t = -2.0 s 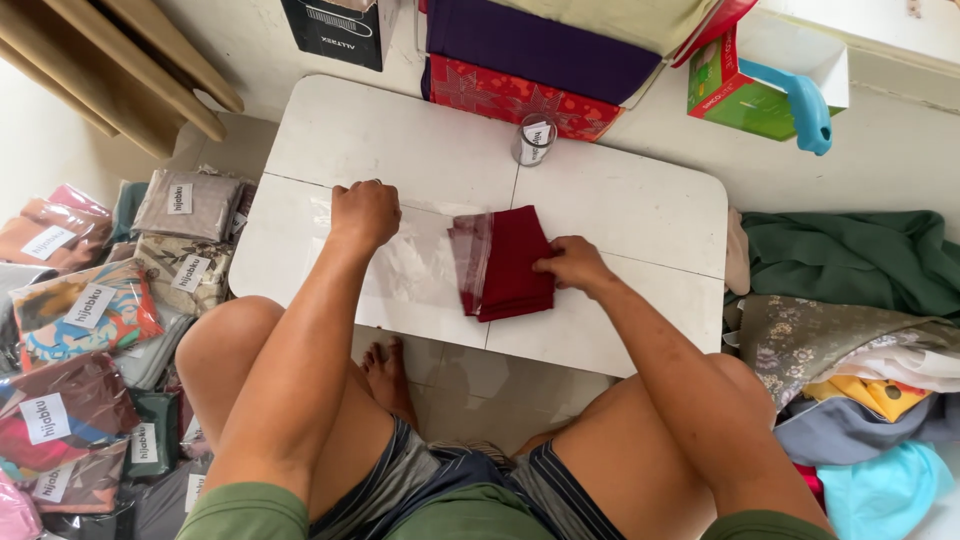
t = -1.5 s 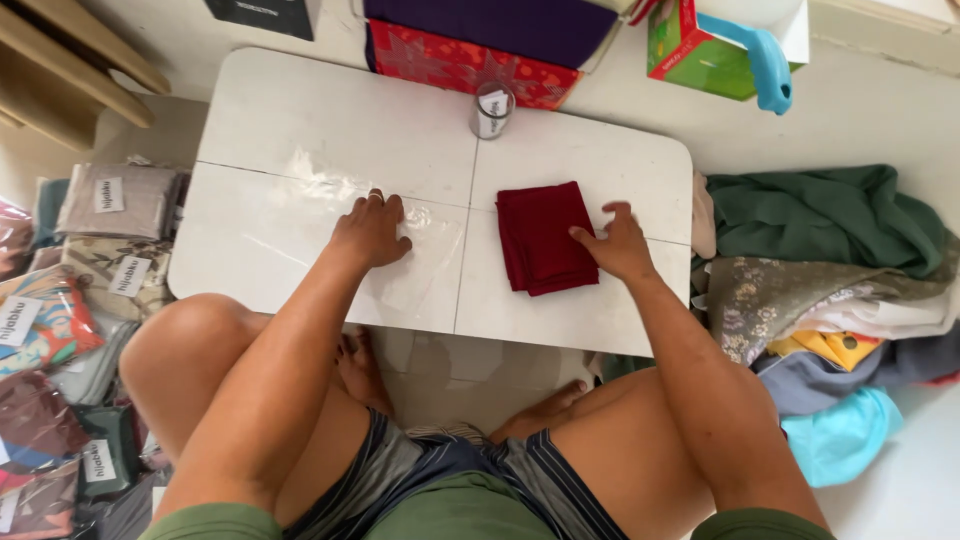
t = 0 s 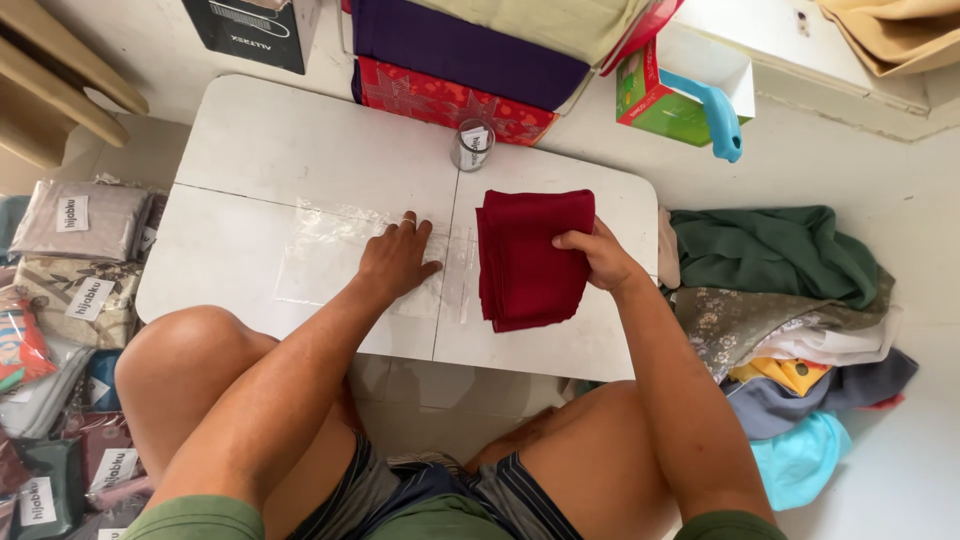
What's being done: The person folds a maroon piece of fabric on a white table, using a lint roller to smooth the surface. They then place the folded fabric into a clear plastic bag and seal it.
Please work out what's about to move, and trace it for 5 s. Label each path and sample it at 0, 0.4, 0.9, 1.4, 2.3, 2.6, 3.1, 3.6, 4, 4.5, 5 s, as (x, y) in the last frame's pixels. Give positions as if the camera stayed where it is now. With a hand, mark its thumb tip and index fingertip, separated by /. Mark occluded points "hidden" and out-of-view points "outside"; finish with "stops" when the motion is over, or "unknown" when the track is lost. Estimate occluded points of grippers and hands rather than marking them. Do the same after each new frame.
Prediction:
maroon folded fabric: (534, 258) (504, 303) (499, 285) (485, 260) (463, 282) (454, 246) (515, 235) (516, 253) (519, 252) (563, 276) (566, 297)
clear plastic bag: (375, 261) (62, 277) (62, 277) (62, 277) (62, 277) (62, 277) (62, 277) (94, 246) (12, 186) (315, 204) (453, 174)
left hand: (436, 267)/(422, 236) (464, 217)/(470, 213) (479, 263)/(489, 244) (468, 235)/(457, 214) (432, 262)/(457, 260) (434, 240)/(463, 212) (203, 173)/(232, 155) (145, 280)/(150, 267) (5, 211)/(30, 211) (293, 149)/(319, 173) (432, 195)/(432, 200)
right hand: (553, 245)/(547, 212) (521, 299)/(505, 267) (580, 203)/(495, 221) (494, 256)/(500, 235) (538, 286)/(506, 257) (424, 305)/(459, 210) (499, 234)/(497, 203) (494, 248)/(506, 226) (499, 251)/(499, 226) (551, 277)/(540, 208) (558, 311)/(553, 268)

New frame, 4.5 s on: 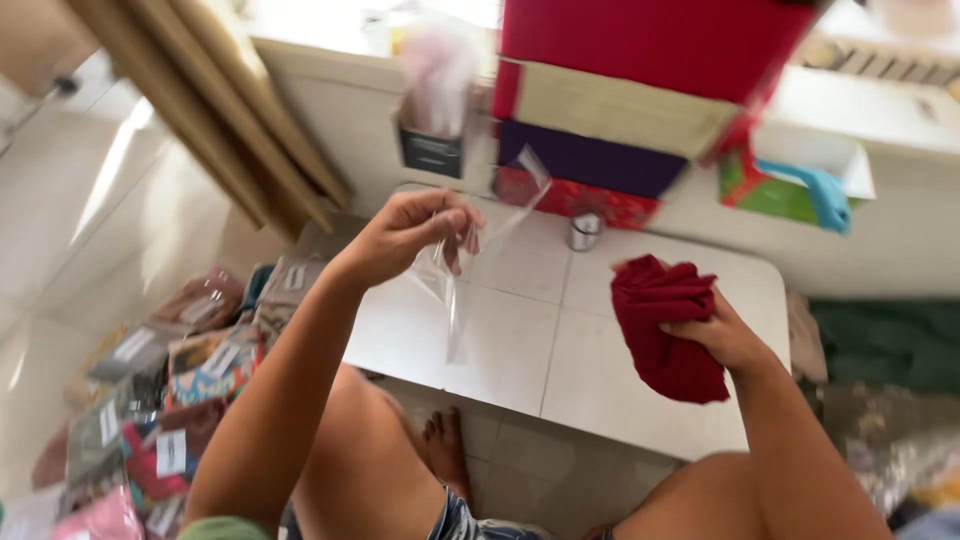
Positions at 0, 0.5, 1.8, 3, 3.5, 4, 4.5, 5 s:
maroon folded fabric: (666, 327) (673, 340) (642, 358) (626, 352) (629, 365) (622, 366) (613, 339) (615, 330)
clear plastic bag: (473, 247) (565, 236) (498, 305) (511, 330) (514, 333) (513, 333) (511, 301) (509, 290)
left hand: (462, 214)/(475, 230) (550, 252)/(550, 255) (544, 346)/(570, 327) (559, 317)/(565, 316) (563, 315)/(569, 312) (573, 316)/(579, 311) (577, 314)/(587, 309) (584, 309)/(585, 296)
right hand: (652, 323)/(641, 265) (658, 350)/(652, 310) (638, 367)/(627, 342) (614, 346)/(619, 336) (604, 350)/(625, 357) (594, 357)/(607, 347) (613, 344)/(602, 315) (609, 329)/(603, 294)

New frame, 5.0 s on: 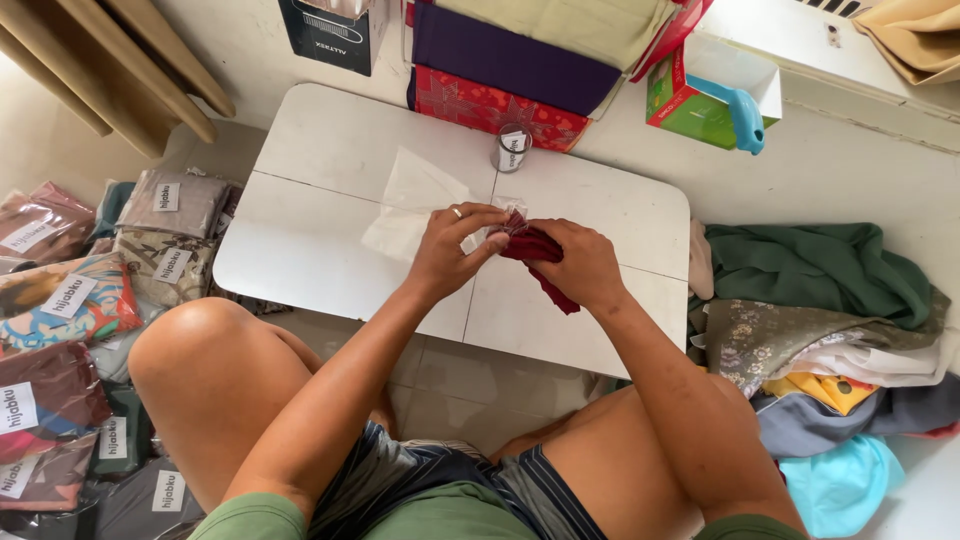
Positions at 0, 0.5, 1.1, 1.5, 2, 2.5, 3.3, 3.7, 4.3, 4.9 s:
maroon folded fabric: (537, 258) (548, 278) (545, 274) (553, 272) (567, 297) (555, 285) (537, 269) (541, 252) (544, 269) (512, 248)
clear plastic bag: (427, 214) (446, 243) (429, 238) (431, 226) (447, 250) (441, 266) (443, 259) (451, 186) (443, 190) (443, 201)
left hand: (506, 236)/(508, 222) (510, 238)/(512, 230) (509, 251)/(508, 217) (500, 254)/(497, 215) (481, 261)/(500, 256) (493, 252)/(494, 249) (506, 241)/(505, 242) (520, 259)/(515, 244) (472, 239)/(465, 214) (507, 239)/(493, 222)
right hand: (531, 257)/(526, 222) (533, 261)/(564, 211) (521, 263)/(541, 209) (536, 262)/(534, 227) (548, 289)/(547, 267) (540, 270)/(553, 254) (531, 271)/(529, 218) (531, 247)/(531, 218) (524, 259)/(539, 215) (522, 248)/(544, 210)

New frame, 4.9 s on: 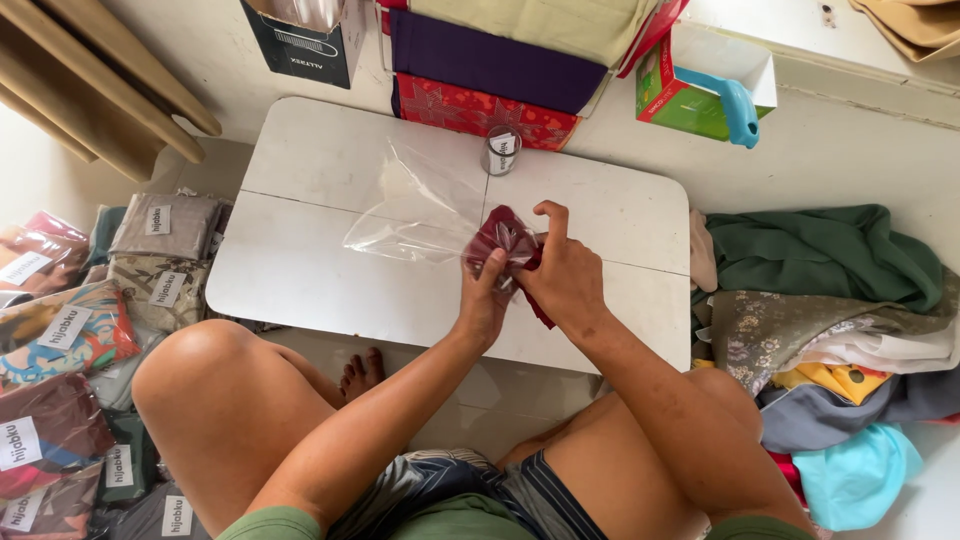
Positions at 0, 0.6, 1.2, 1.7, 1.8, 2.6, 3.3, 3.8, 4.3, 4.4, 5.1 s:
maroon folded fabric: (509, 258) (503, 267) (495, 255) (483, 242) (484, 243) (486, 244) (482, 241) (481, 236) (474, 235) (477, 233) (487, 267)
clear plastic bag: (435, 214) (443, 223) (448, 190) (434, 171) (435, 171) (439, 155) (425, 150) (421, 149) (423, 164) (422, 161) (442, 201)
left hand: (503, 248)/(489, 230) (474, 244)/(509, 241) (445, 228)/(490, 217) (399, 218)/(476, 195) (405, 219)/(481, 195) (417, 215)/(503, 202) (416, 212)/(499, 194) (398, 212)/(472, 187) (383, 214)/(468, 186) (380, 211)/(460, 186) (437, 198)/(503, 228)
right hand: (518, 259)/(539, 220) (500, 283)/(521, 223) (529, 251)/(537, 242) (514, 262)/(525, 262) (505, 265)/(512, 255) (482, 277)/(480, 229) (476, 293)/(477, 257) (485, 288)/(507, 214) (455, 322)/(465, 265) (464, 320)/(474, 261) (463, 322)/(474, 241)

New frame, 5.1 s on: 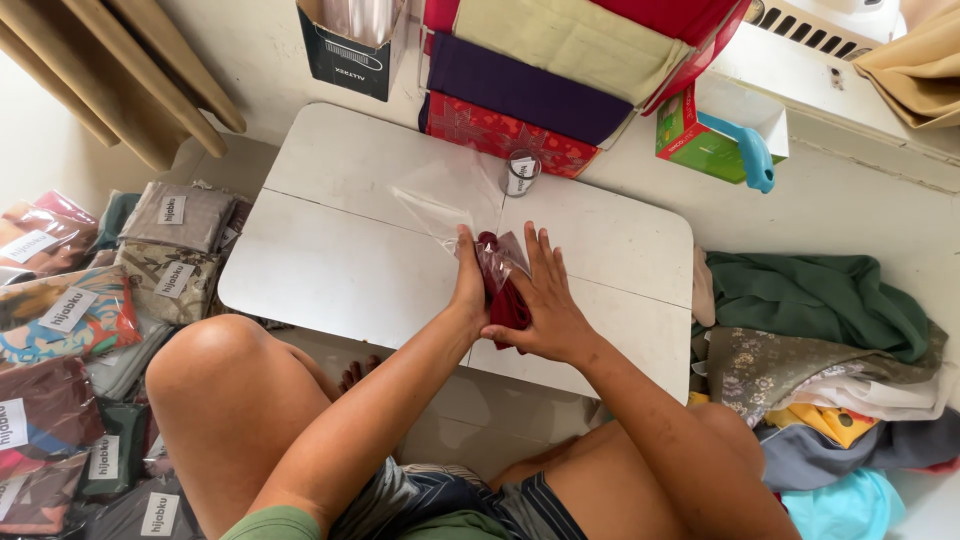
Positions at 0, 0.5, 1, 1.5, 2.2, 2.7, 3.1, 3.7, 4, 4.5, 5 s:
maroon folded fabric: (506, 285) (520, 271) (506, 278) (508, 284) (508, 298) (495, 276) (505, 267) (506, 268) (510, 267) (572, 275) (567, 228)
clear plastic bag: (468, 218) (491, 203) (475, 229) (483, 226) (494, 238) (472, 221) (480, 218) (489, 235) (494, 236) (556, 291) (556, 252)
left hand: (468, 215)/(523, 248) (516, 238)/(484, 224) (486, 224)/(492, 245) (466, 233)/(525, 234) (490, 230)/(536, 235) (444, 223)/(518, 225) (454, 214)/(519, 229) (462, 207)/(529, 232) (481, 211)/(525, 232) (540, 321)/(566, 227) (545, 243)/(547, 196)
right hand: (477, 336)/(493, 258) (541, 287)/(523, 254) (524, 307)/(504, 278) (488, 318)/(502, 256) (465, 316)/(494, 242) (489, 364)/(486, 267) (523, 286)/(505, 261) (540, 283)/(507, 263) (536, 285)/(507, 259) (601, 293)/(572, 254) (600, 257)/(614, 204)

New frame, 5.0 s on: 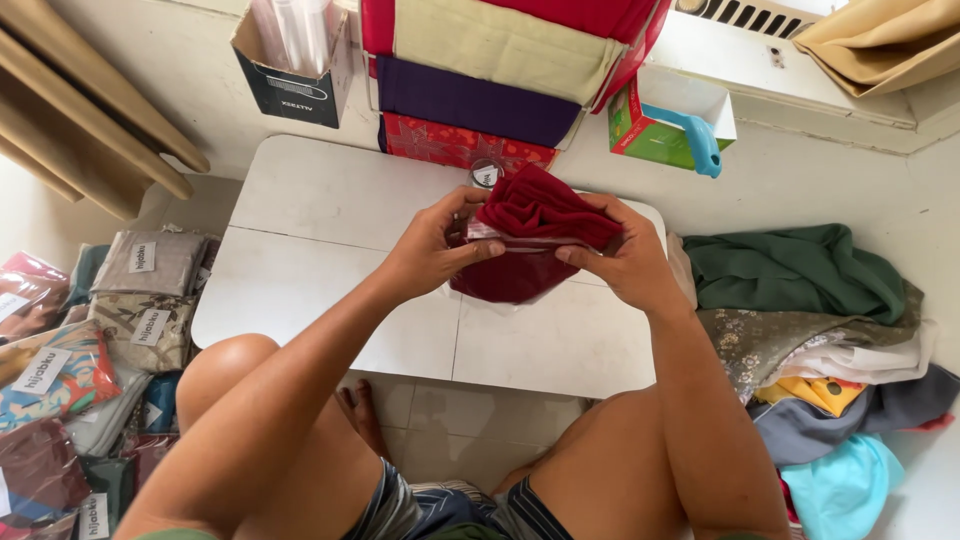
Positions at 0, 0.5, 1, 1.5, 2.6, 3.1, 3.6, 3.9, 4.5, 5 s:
maroon folded fabric: (530, 233) (539, 223) (511, 264) (488, 251) (489, 257) (454, 275) (446, 278) stops
clear plastic bag: (518, 258) (528, 249) (514, 260) (501, 238) (500, 217) (479, 254) (477, 263) (477, 263) (477, 263) (483, 270)
white hijabku label card: hidden hidden hidden hidden hidden hidden hidden hidden (477, 173) (561, 226)
left hand: (503, 251)/(500, 205) (511, 230)/(492, 176) (503, 244)/(480, 221) (495, 212)/(472, 207) (490, 233)/(486, 226) (464, 220)/(428, 176) (475, 318)/(473, 262) (460, 323)/(470, 266) (451, 309)/(459, 269) (453, 275)/(448, 250)
right hand: (559, 258)/(566, 205) (575, 236)/(599, 201) (567, 255)/(566, 245) (487, 307)/(510, 213) (509, 250)/(511, 238) (494, 262)/(484, 256) (512, 260)/(521, 245) (488, 176)/(487, 172) (483, 167)/(480, 167) (560, 226)/(565, 210)

